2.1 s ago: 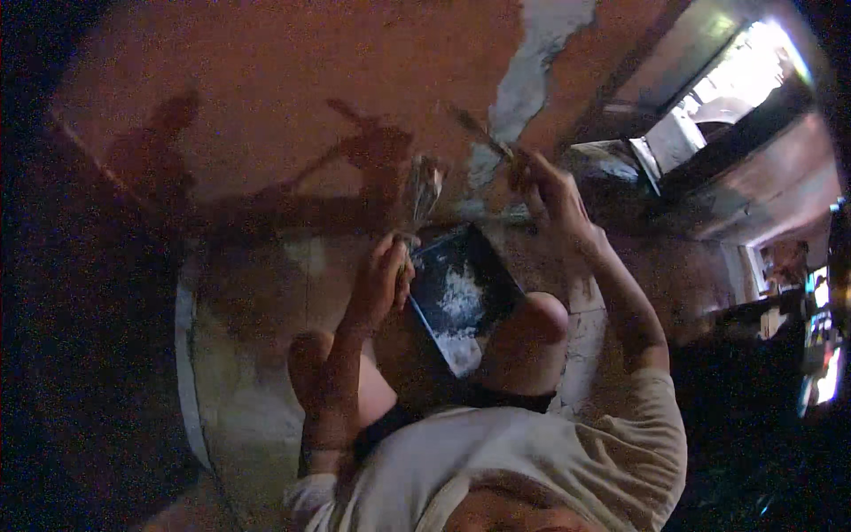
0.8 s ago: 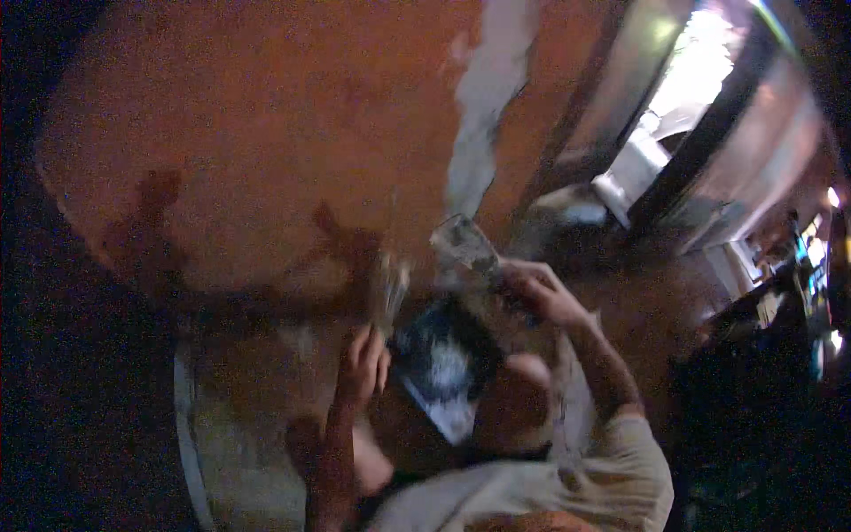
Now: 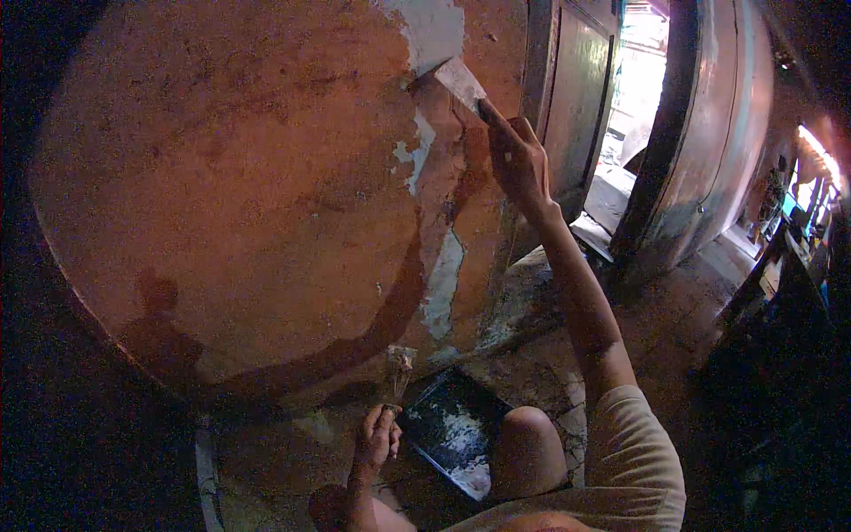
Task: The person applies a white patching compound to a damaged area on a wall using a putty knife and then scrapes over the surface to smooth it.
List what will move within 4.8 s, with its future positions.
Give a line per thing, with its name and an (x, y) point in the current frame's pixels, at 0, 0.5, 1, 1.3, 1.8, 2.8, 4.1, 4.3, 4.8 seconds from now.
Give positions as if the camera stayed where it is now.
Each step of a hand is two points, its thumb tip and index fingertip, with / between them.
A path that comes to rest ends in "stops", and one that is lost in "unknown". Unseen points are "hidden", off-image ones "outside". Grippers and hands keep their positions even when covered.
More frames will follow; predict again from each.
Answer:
wide putty knife with dark handle: (479, 102) (483, 101) (470, 153) (461, 100) (474, 99) (473, 87) (478, 135) (478, 137) (473, 177)
narrow putty knife with compound-smeared blade: (396, 392) (402, 392) (408, 394) (410, 393) stops
right hand: (500, 134)/(491, 106) (506, 140)/(499, 113) (477, 195)/(472, 155) (472, 153)/(466, 104) (477, 144)/(471, 109) (476, 127)/(471, 92) (492, 171)/(484, 139) (492, 177)/(484, 143) (489, 205)/(477, 168)

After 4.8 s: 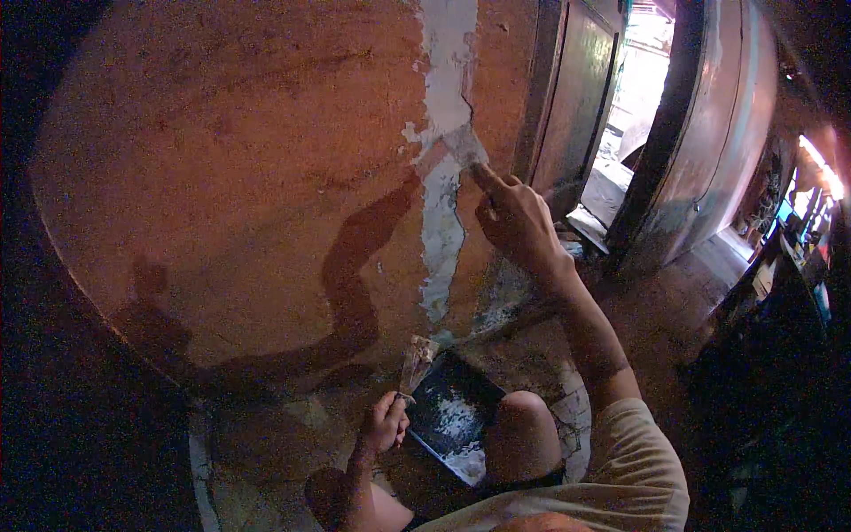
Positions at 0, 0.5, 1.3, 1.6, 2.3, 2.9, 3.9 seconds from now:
wide putty knife with dark handle: (475, 162) (455, 124) (467, 123) (467, 100) (473, 153) (473, 195) outside
right hand: (490, 190)/(479, 153) (479, 161)/(469, 124) (486, 162)/(474, 129) (483, 153)/(464, 110) (484, 189)/(472, 151) (485, 234)/(481, 195) (482, 42)/(467, 23)

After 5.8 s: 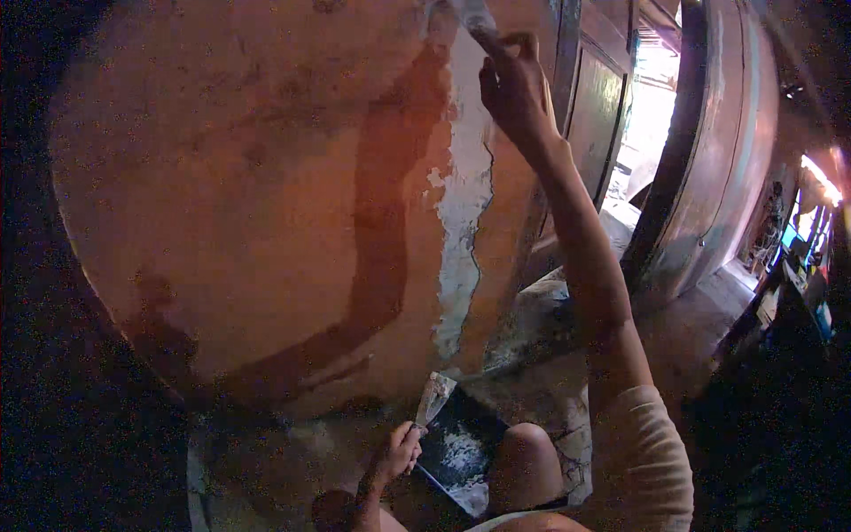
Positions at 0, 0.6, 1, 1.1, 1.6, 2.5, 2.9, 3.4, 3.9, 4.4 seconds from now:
wide putty knife with dark handle: (481, 28) (479, 55) (478, 55) (488, 63) (482, 107) (488, 42) (496, 33) (493, 47) (494, 116) (503, 96)
right hand: (495, 84)/(485, 51) (487, 91)/(482, 74) (491, 94)/(480, 60) (495, 103)/(485, 69) (501, 139)/(492, 105) (501, 82)/(492, 51) (513, 73)/(500, 49) (503, 87)/(493, 60) (511, 142)/(499, 114) (520, 123)/(509, 96)

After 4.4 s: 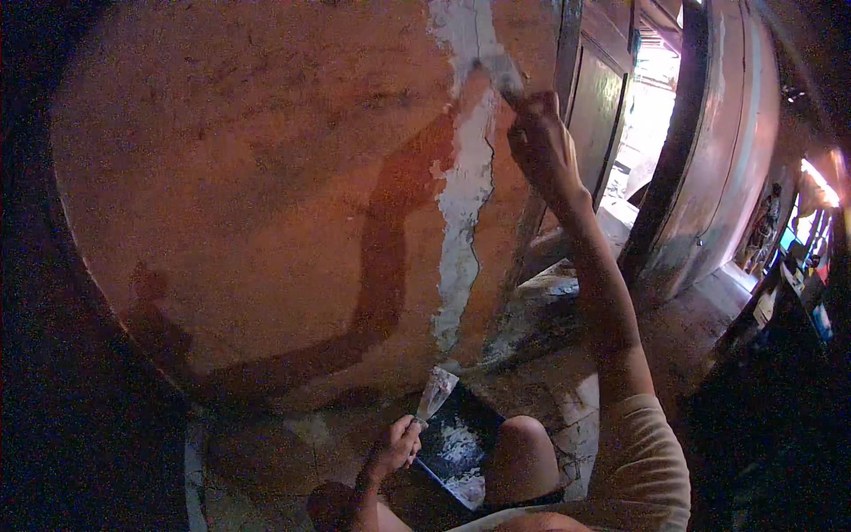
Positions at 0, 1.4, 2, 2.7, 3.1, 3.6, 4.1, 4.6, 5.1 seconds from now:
wide putty knife with dark handle: (511, 89) (514, 62) (517, 114) (512, 117) (504, 101) (521, 56) (516, 77) (495, 131) (498, 139)
right hand: (527, 116)/(516, 89) (526, 86)/(510, 64) (528, 145)/(519, 116) (524, 154)/(515, 124) (511, 143)/(506, 114) (532, 87)/(523, 62) (528, 113)/(518, 86) (517, 161)/(512, 131) (514, 165)/(511, 137)

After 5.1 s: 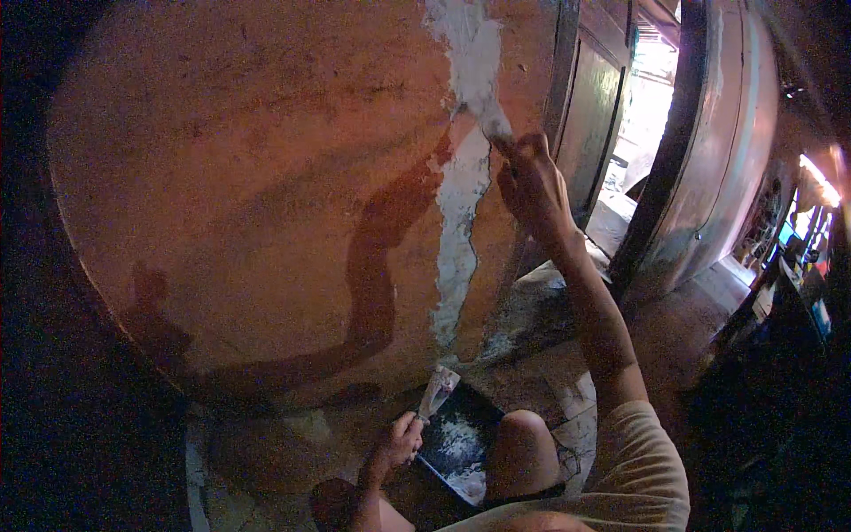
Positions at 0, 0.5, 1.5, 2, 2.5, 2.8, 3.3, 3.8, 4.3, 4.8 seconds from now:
wide putty knife with dark handle: (499, 134) (518, 89) (519, 86) (506, 206) (432, 360) (450, 383) (475, 390) (445, 384) (449, 373) (452, 372)
narrow putty knife with compound-smeared blade: (428, 407) (429, 407) (429, 407) (419, 407) (399, 408) (401, 409) (394, 402) (394, 408) (401, 415) (406, 413)
left hand: (421, 418)/(425, 423) (421, 418)/(424, 425) (421, 416)/(424, 421) (410, 418)/(417, 427) (389, 420)/(409, 422) (390, 420)/(412, 420) (385, 418)/(407, 418) (380, 423)/(404, 425) (384, 425)/(406, 428) (390, 423)/(412, 428)
right hand: (514, 161)/(511, 132) (530, 121)/(521, 95) (527, 121)/(519, 95) (519, 242)/(512, 217) (457, 379)/(435, 363) (472, 398)/(451, 382) (500, 401)/(482, 384) (471, 397)/(452, 387) (474, 392)/(452, 375) (473, 390)/(455, 373)

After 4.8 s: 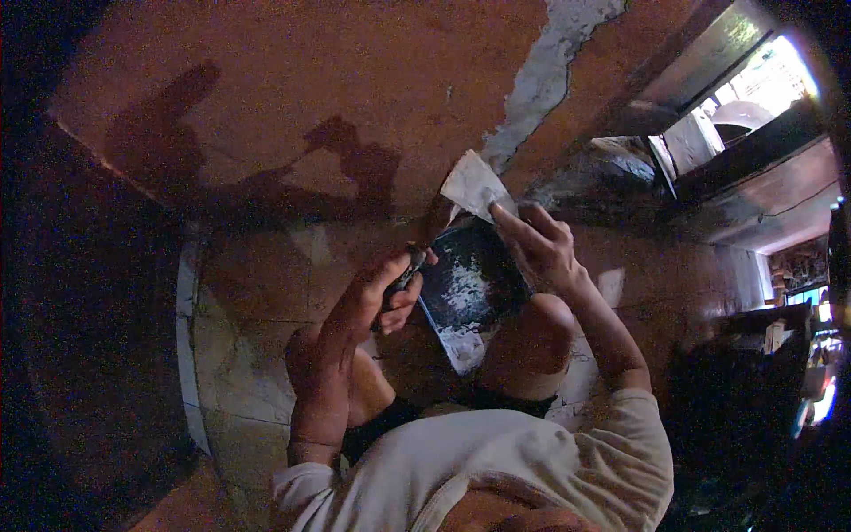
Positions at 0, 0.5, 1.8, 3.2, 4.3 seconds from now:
wide putty knife with dark handle: (496, 203) (520, 227) (488, 205) (499, 238) (492, 222)
narrow putty knife with compound-smeared blade: (424, 239) (409, 220) (421, 239) (415, 235) (424, 242)
left hand: (401, 249)/(426, 261) (383, 238)/(408, 246) (391, 251)/(419, 261) (404, 254)/(410, 251) (414, 254)/(414, 257)
right hand: (512, 235)/(500, 206) (537, 236)/(528, 223) (502, 228)/(495, 208) (521, 241)/(507, 227) (539, 249)/(526, 219)

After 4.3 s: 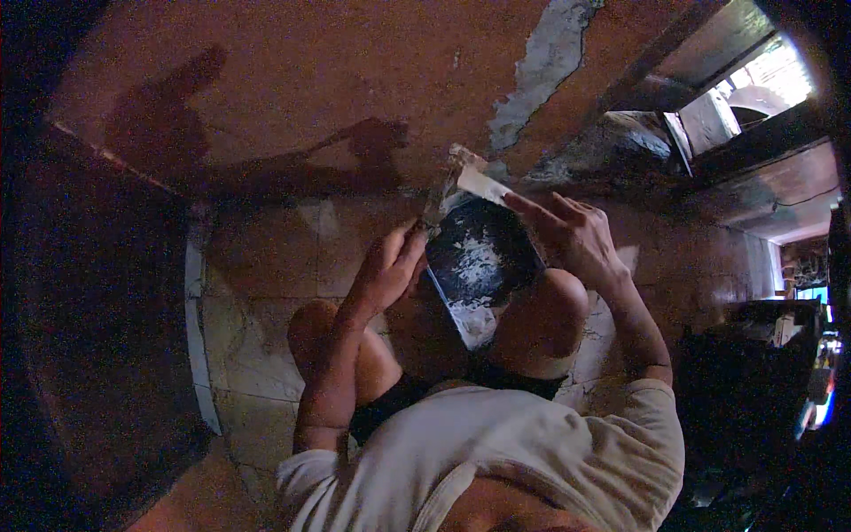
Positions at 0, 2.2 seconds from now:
narrow putty knife with compound-smeared blade: (432, 214) (448, 186)
left hand: (421, 227)/(422, 230) (434, 201)/(443, 206)

